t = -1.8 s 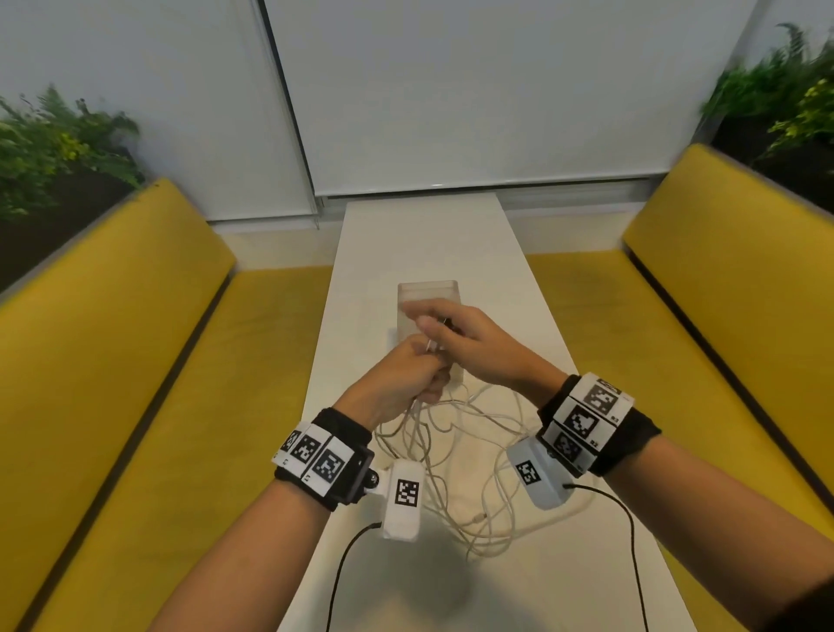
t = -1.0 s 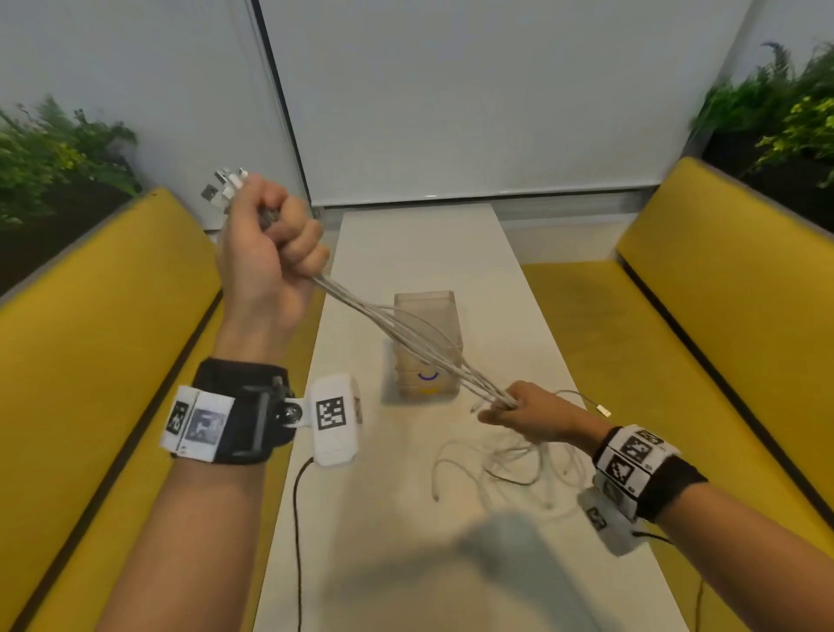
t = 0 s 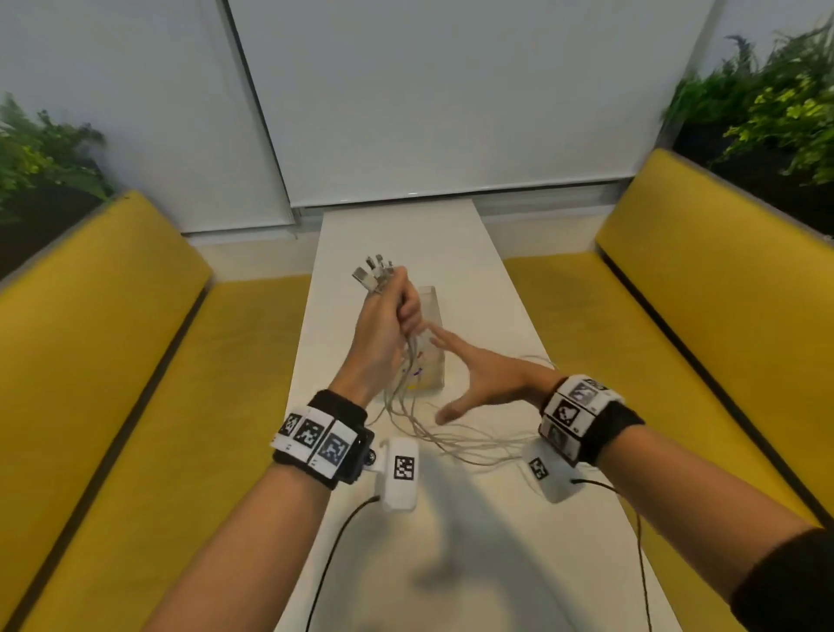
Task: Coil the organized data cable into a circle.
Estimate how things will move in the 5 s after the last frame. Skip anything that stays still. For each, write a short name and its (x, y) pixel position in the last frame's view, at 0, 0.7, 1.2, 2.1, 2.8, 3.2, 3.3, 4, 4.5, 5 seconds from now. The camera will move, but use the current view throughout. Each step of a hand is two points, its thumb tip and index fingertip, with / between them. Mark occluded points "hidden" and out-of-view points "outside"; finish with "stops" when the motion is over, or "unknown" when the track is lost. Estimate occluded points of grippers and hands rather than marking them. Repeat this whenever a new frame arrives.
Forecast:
bundle of white data cables: (414, 410) (424, 346) (417, 434) (477, 375) (405, 327) (454, 410) (437, 392) (400, 319) (433, 342) (429, 377)
left hand: (395, 269)/(403, 302) (241, 214)/(258, 244) (370, 274)/(369, 293) (452, 396)/(445, 405) (377, 247)/(414, 287) (479, 404)/(436, 441) (462, 407)/(436, 441) (375, 264)/(414, 292) (426, 286)/(426, 342) (464, 394)/(449, 425)
right hand: (440, 420)/(430, 338) (554, 418)/(578, 407) (416, 380)/(415, 304) (436, 379)/(441, 377) (399, 370)/(413, 405) (439, 405)/(443, 402) (432, 391)/(443, 393) (404, 348)/(410, 368) (412, 404)/(410, 393) (441, 376)/(457, 383)

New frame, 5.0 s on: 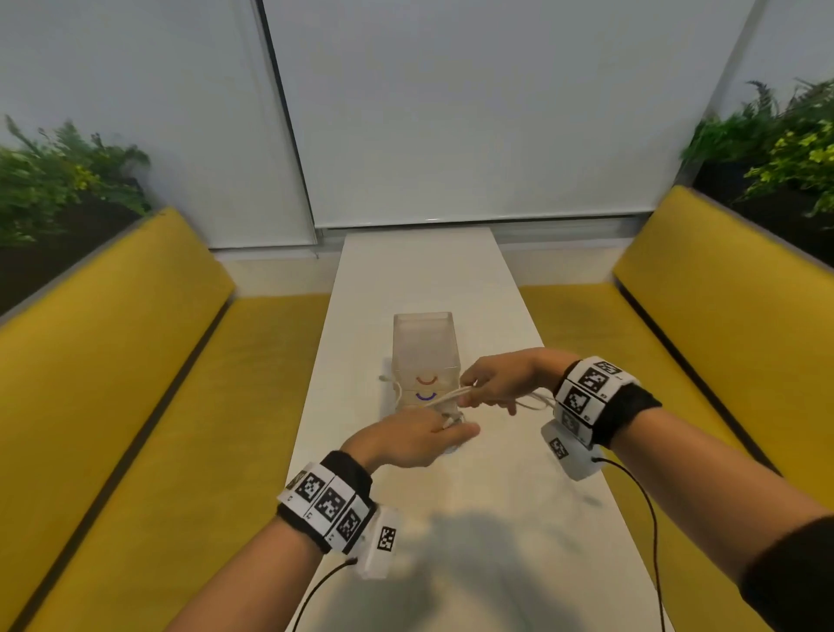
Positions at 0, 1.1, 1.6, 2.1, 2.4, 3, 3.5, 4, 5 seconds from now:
bundle of white data cables: (446, 404) (440, 392) (456, 436) (444, 427) (419, 407) (419, 377) (441, 380) (449, 370) (443, 393)
left hand: (480, 423)/(463, 453) (449, 355)/(436, 403) (478, 433)/(471, 468) (488, 450)/(476, 460) (484, 458)/(479, 426) (467, 424)/(455, 389) (469, 413)/(443, 378) (434, 344)/(445, 362) (464, 383)/(441, 373)
right hand: (458, 403)/(473, 411) (438, 446)/(444, 442) (436, 403)/(442, 434) (433, 411)/(428, 437) (427, 382)/(422, 400) (436, 359)/(426, 355) (442, 351)/(435, 361) (477, 336)/(462, 336) (441, 373)/(453, 371)

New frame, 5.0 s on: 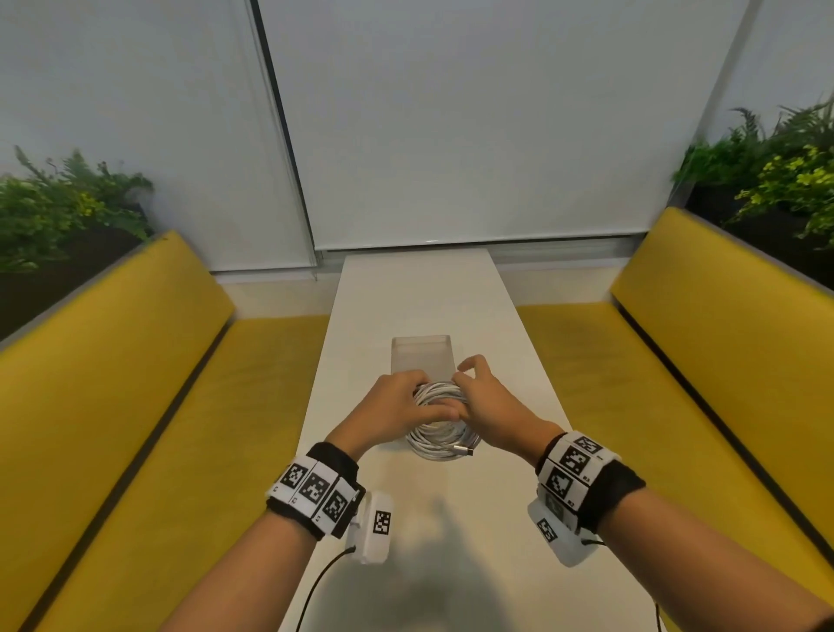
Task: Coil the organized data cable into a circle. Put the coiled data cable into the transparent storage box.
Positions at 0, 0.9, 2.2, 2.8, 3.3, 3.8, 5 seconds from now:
bundle of white data cables: (440, 421) (463, 347) (389, 377) (359, 415) (356, 400) (429, 408) (437, 411)
transparent storage box drawer: (422, 365) (422, 365) (422, 365) (422, 365) (417, 379) (427, 396) (432, 397)
left hand: (460, 411)/(437, 400) (468, 419)/(475, 412) (384, 380)/(398, 396) (351, 416)/(351, 433) (348, 404)/(353, 417) (405, 424)/(411, 412) (442, 433)/(429, 420)
right hand: (438, 400)/(450, 398) (480, 334)/(467, 357) (447, 353)/(438, 408) (423, 414)/(424, 417) (420, 418)/(423, 416) (432, 439)/(431, 433) (438, 445)/(433, 442)

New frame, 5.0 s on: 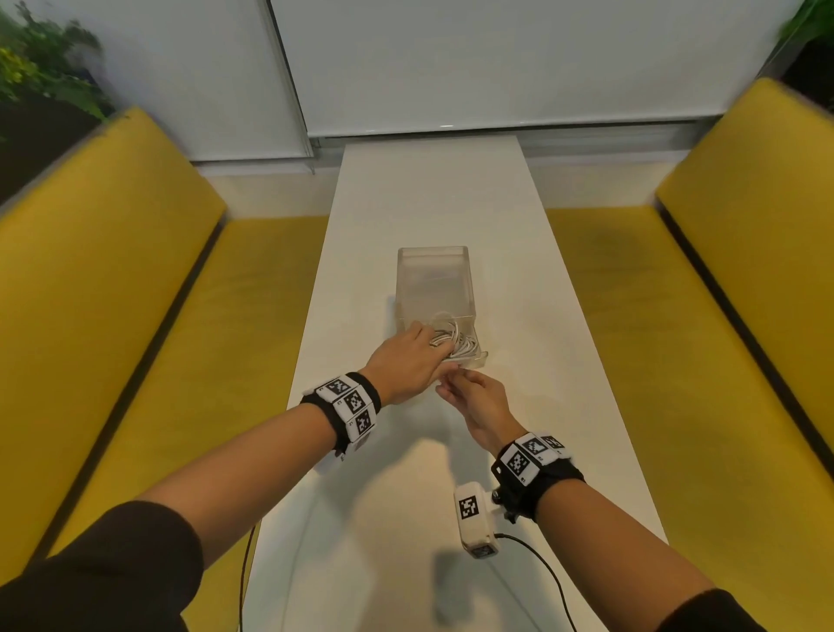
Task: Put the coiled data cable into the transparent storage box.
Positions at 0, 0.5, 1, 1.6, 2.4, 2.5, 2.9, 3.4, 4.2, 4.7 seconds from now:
bundle of white data cables: (450, 339) (447, 332) (448, 332) (441, 334) (440, 328) (439, 326) (441, 325) (437, 323) (433, 308) (433, 308)
transparent storage box drawer: (444, 328) (444, 326) (442, 325) (442, 325) (440, 319) (439, 318) (440, 318) (437, 316) (435, 302) (435, 296)
left hand: (454, 366)/(439, 348) (435, 363)/(449, 338) (441, 358)/(446, 337) (431, 374)/(424, 366) (439, 371)/(433, 337) (449, 373)/(436, 334) (416, 355)/(417, 342) (410, 359)/(415, 352) (398, 395)/(405, 379) (351, 580)/(349, 594)
right hand: (449, 376)/(443, 372) (448, 373)/(446, 372) (446, 372)/(442, 370) (445, 373)/(445, 370) (444, 364)/(441, 360) (443, 363)/(441, 359) (441, 363)/(441, 359) (441, 359)/(441, 356) (438, 344)/(434, 346) (438, 341)/(434, 343)

